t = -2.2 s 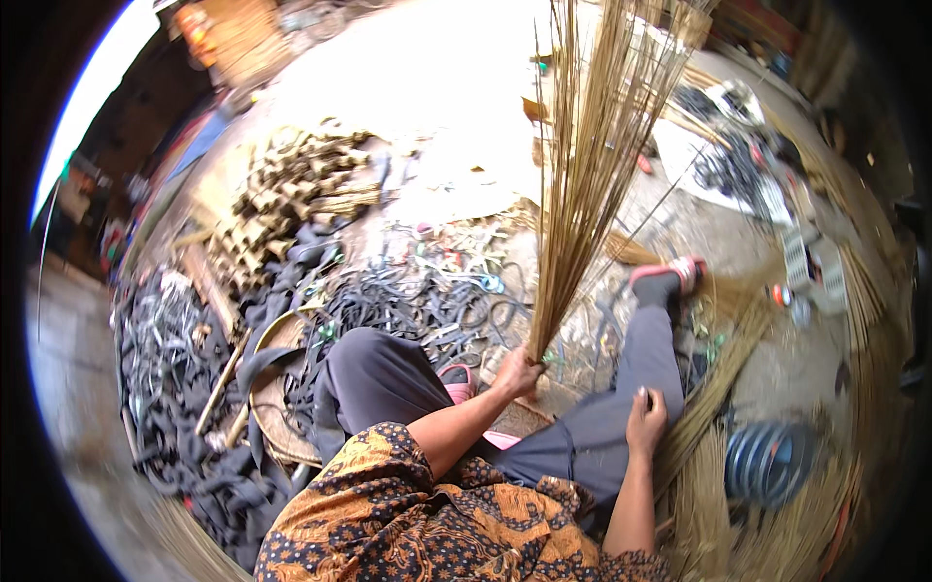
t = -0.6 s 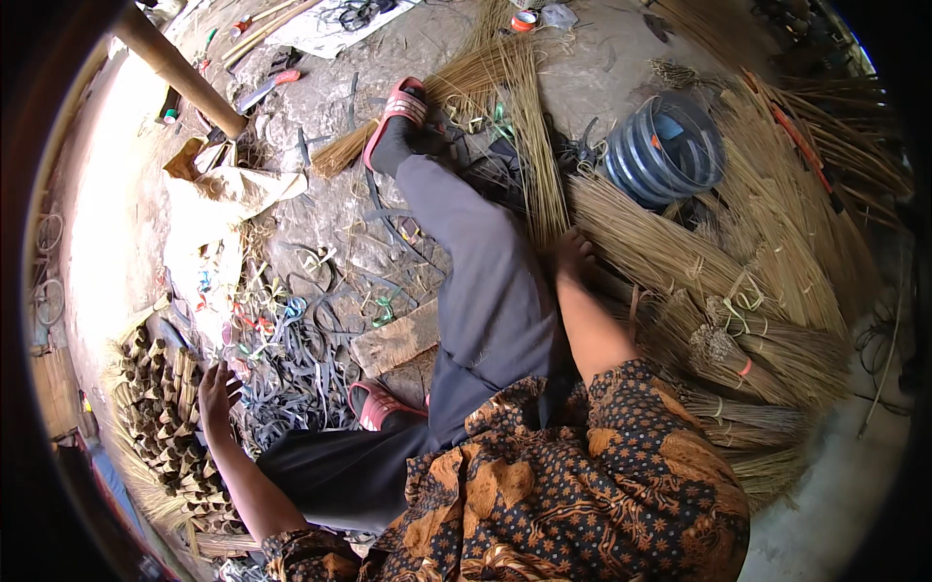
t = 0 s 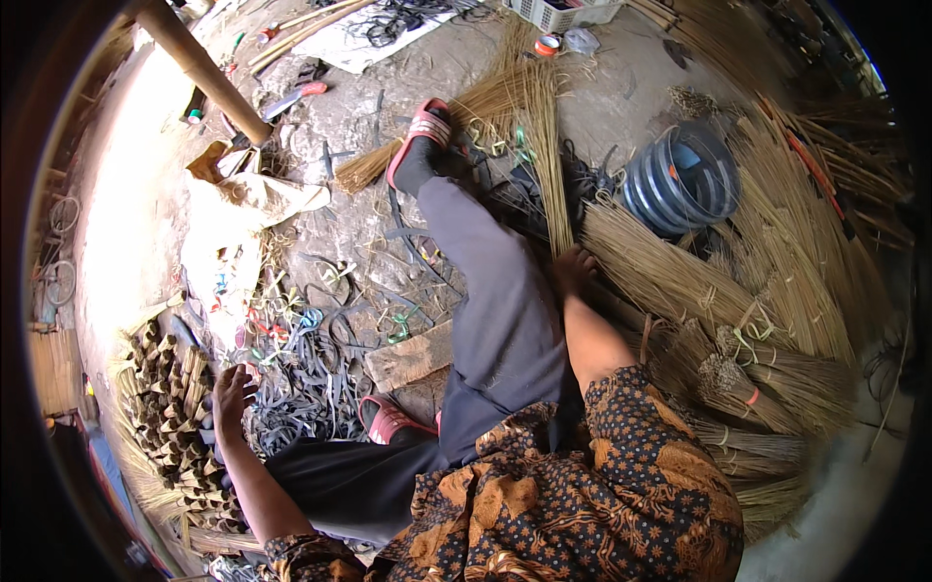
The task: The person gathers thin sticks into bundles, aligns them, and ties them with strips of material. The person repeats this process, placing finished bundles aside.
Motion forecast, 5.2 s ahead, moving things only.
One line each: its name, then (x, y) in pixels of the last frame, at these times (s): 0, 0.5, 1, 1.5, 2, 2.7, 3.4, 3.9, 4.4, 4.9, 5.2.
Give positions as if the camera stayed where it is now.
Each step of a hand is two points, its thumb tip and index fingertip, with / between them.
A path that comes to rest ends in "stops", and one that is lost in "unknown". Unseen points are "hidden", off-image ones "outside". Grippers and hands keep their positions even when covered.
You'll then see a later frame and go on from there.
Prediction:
loose bunch of thin sticks: (549, 172) (559, 162) (604, 152) (587, 178) (589, 179) (587, 184) (526, 163) (531, 176) (525, 172) (534, 174) (570, 166)
black rubber strip: hidden hidden hidden hidden hidden hidden (345, 323) (336, 345) (347, 319) (314, 319) (279, 295)
left hand: (238, 366)/(244, 367) (240, 367)/(246, 369) (248, 357)/(250, 358) (233, 361)/(241, 358) (239, 355)/(246, 353) (229, 323)/(239, 312) (361, 332)/(347, 330) (321, 337)/(321, 336) (361, 325)/(347, 329) (302, 304)/(306, 310) (279, 295)/(286, 292)
right hand: (561, 253)/(575, 250) (562, 241)/(574, 237) (591, 187)/(596, 190) (604, 241)/(609, 241) (606, 257)/(618, 250) (609, 267)/(621, 261) (420, 169)/(430, 156) (402, 161)/(416, 147) (399, 162)/(416, 149) (409, 168)/(424, 152) (603, 277)/(609, 260)

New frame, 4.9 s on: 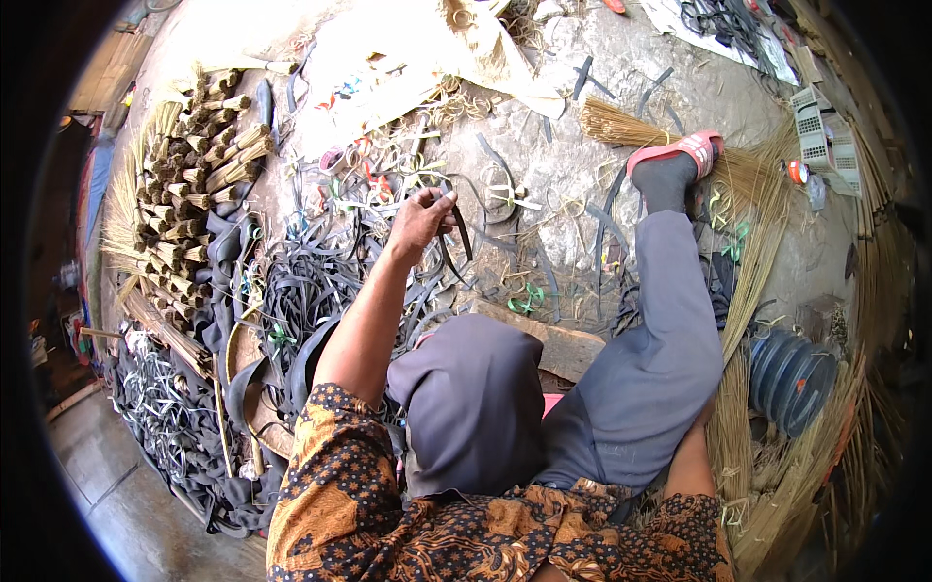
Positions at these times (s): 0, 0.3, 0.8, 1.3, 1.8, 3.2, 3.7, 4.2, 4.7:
loose bunch of thin sticks: (744, 295) (748, 292) (742, 313) (755, 331) (764, 373) stops
long bundle of yellowish sticks: hidden hidden hidden hidden (721, 573) (780, 524) (741, 301) (804, 412) (847, 404)
black rubber strip: (459, 226) (459, 183) (490, 214) hidden hidden hidden hidden hidden hidden
left hand: (452, 195)/(449, 203) (451, 177)/(455, 177) (442, 191)/(432, 176) (469, 181)/(465, 166) (528, 171)/(518, 167) (668, 323)/(666, 288) (771, 354)/(750, 337) (812, 474)/(787, 415) (673, 457)/(696, 414)
right hand: (661, 172)/(678, 170) (686, 381)/(698, 371) (689, 371)/(693, 373) (692, 369)/(715, 372) (711, 525)/(714, 528) (720, 521)/(727, 517) (573, 454)/(609, 409) (668, 468)/(707, 417) (793, 445)/(804, 402)

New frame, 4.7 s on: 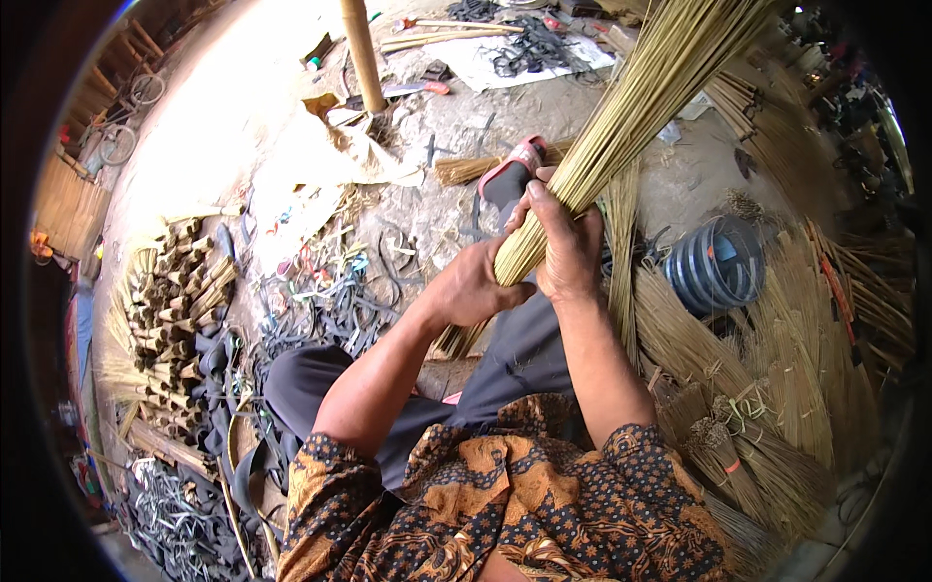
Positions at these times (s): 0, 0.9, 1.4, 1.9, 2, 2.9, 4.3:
long bundle of yellowish sticks: (604, 153) (303, 132) (277, 138) (334, 152) (401, 156) (466, 257) (439, 241)
left hand: (528, 295)/(526, 260) (299, 241)/(289, 233) (298, 265)/(280, 260) (379, 251)/(368, 257) (437, 261)/(430, 268) (476, 311)/(477, 311) (459, 297)/(452, 307)
right hand: (537, 185)/(540, 172) (490, 208)/(525, 162) (409, 206)/(412, 201) (526, 199)/(518, 205) (505, 241)/(496, 247) (470, 297)/(474, 303) (643, 234)/(648, 241)

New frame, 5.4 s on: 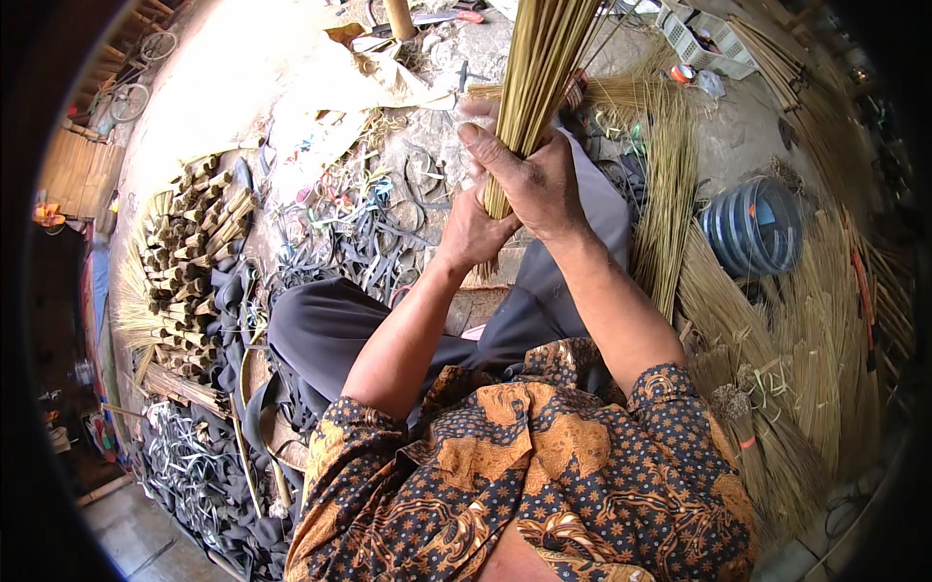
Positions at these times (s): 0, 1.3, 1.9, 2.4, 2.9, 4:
long bundle of yellowish sticks: (527, 102) (560, 111) (565, 71) (552, 72) (326, 84) (372, 59)
left hand: (528, 215)/(516, 204) (549, 253)/(530, 257) (538, 238)/(526, 235) (523, 242)/(511, 235) (353, 148)/(336, 161) (352, 167)/(334, 170)
right hand: (471, 129)/(462, 129) (504, 166)/(493, 155) (504, 158)/(507, 164) (489, 151)/(490, 164) (462, 178)/(466, 186) (446, 163)/(443, 165)

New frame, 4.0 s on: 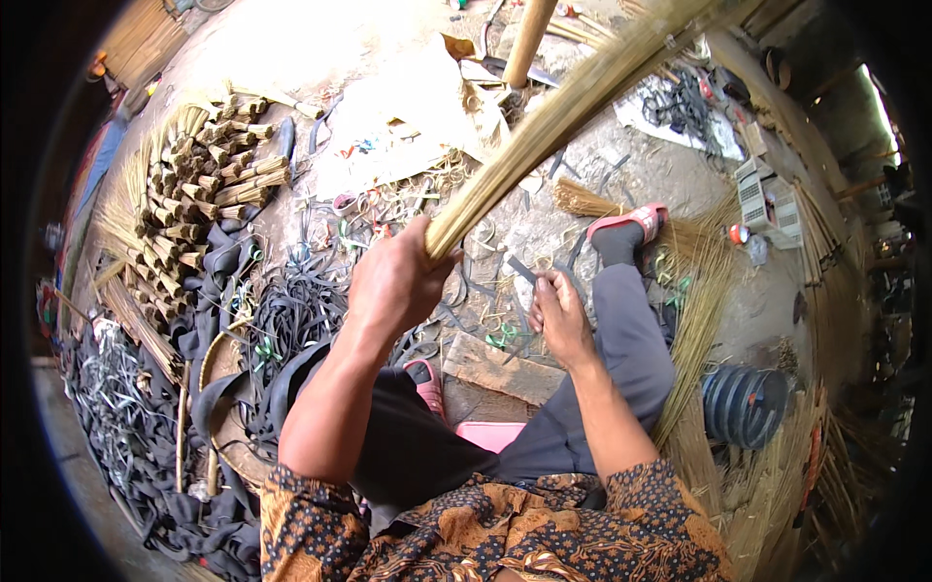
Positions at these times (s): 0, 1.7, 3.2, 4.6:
long bundle of yellowish sticks: (532, 143) (633, 192) (635, 245) (659, 235)
dark gray rubber strip: (523, 271) (538, 309) (528, 308) (570, 337)
left hand: (456, 256)/(429, 243) (521, 284)/(503, 272) (520, 294)/(514, 286) (564, 317)/(543, 338)
right hand: (537, 282)/(529, 278) (574, 377)/(571, 380) (526, 346)/(518, 346) (600, 396)/(590, 401)

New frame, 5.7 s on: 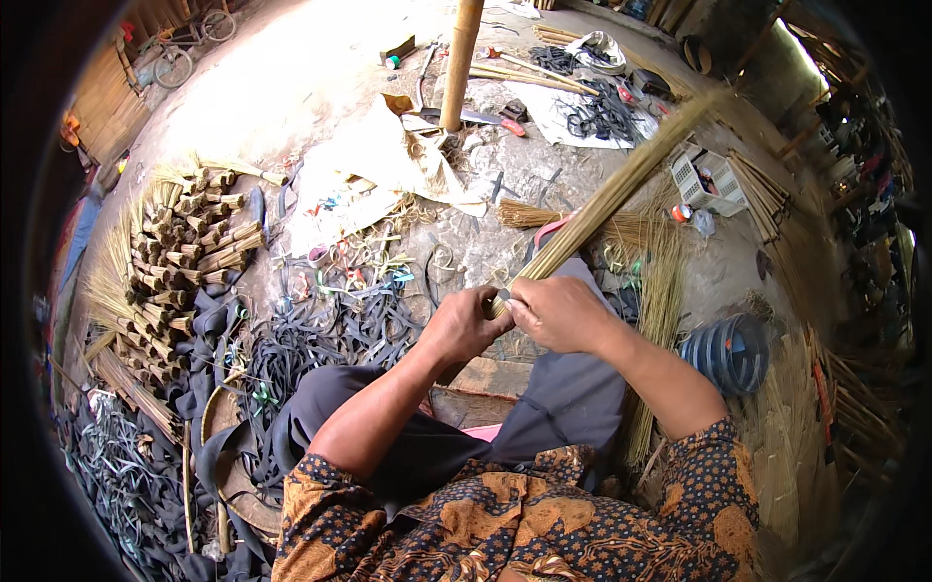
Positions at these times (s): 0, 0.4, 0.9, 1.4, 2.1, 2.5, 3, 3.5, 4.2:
long bundle of yellowish sticks: (585, 226) (554, 176) (508, 151) (522, 159) (454, 189) (480, 177) (447, 230) (492, 200) (68, 263)
dark gray rubber strip: (502, 295) (508, 267) (482, 249) (491, 250) (494, 329) (547, 330) (529, 320) (519, 314) hidden
left hand: (514, 315)/(495, 306) (513, 266)/(508, 262) (490, 253)/(488, 246) (499, 255)/(500, 250) (505, 233)/(502, 255) (534, 186)/(514, 213) (502, 330)/(491, 345) (549, 316)/(522, 288) (89, 187)/(104, 149)
right hand: (519, 307)/(528, 303) (521, 287)/(529, 284) (501, 272)/(511, 257) (515, 254)/(524, 245) (473, 384)/(478, 384) (541, 346)/(538, 315) (582, 351)/(580, 352) (514, 366)/(526, 347) (549, 364)/(553, 345)

